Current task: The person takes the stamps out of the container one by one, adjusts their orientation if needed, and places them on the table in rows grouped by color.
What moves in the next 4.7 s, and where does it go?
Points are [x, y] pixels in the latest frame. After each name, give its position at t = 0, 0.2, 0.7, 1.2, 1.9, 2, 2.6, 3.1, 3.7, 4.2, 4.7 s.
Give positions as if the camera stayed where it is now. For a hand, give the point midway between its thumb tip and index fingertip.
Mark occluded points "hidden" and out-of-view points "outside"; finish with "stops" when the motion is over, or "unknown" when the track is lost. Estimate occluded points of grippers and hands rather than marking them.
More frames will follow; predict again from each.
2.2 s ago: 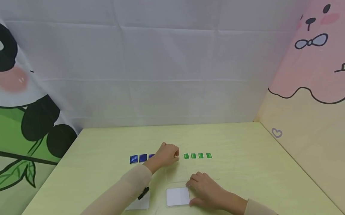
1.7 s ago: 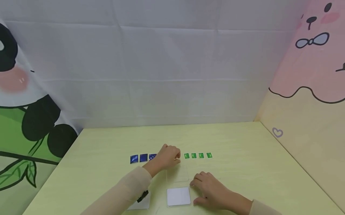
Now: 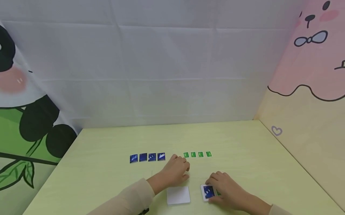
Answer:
left hand: [183, 173] [185, 175] [189, 179] [194, 182] [198, 185] [199, 186] [201, 187] stops
right hand: [200, 192] [203, 192] [207, 191] [210, 192] stops

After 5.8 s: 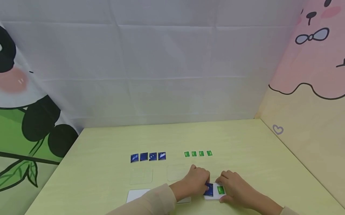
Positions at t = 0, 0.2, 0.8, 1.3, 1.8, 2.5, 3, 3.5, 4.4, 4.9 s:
blue stamp with white specks: [209, 189] [209, 190] [206, 189] [201, 188] [198, 184] [193, 181] [190, 180] [187, 179] [180, 178] [175, 177]
left hand: [203, 186] [203, 187] [199, 186] [195, 185] [191, 182] [186, 179] [183, 177] [180, 176] [174, 175] [169, 175]

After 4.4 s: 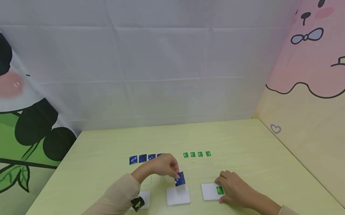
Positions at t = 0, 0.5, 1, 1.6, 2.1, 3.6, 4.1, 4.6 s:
blue stamp with white specks: [180, 179] [174, 178] [168, 178] [161, 175] [156, 176] [142, 172] [139, 171] [134, 171]
left hand: [173, 176] [168, 176] [161, 175] [153, 172] [149, 173] [136, 169] [132, 168] [128, 168]

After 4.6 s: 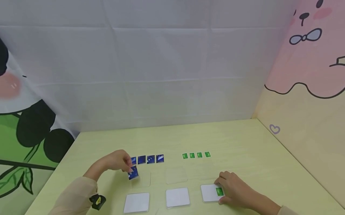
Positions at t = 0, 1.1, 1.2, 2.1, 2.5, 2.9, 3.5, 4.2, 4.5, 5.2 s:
blue stamp with white specks: [133, 173] [124, 172] [124, 172] [123, 170] [123, 168] [122, 166] [122, 163] stops
left hand: [127, 170] [118, 168] [117, 168] [116, 167] [117, 166] [117, 163] [117, 161] [118, 160] [119, 159] [121, 157]

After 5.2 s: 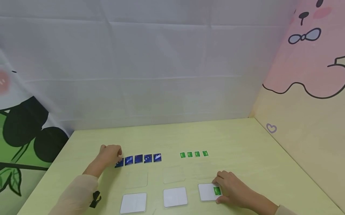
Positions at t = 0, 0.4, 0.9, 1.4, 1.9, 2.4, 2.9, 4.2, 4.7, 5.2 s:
left hand: [117, 157] [125, 157] [136, 159] [143, 161] [147, 166] [159, 172] [173, 175] [195, 185] [199, 186] [199, 187]

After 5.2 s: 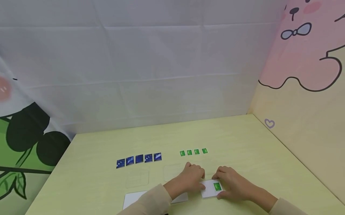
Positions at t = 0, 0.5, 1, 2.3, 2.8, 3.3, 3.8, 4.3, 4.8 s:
left hand: [198, 183] [199, 183] [203, 184] [208, 183] [210, 184] [210, 184] [211, 184] [211, 183] [208, 183]

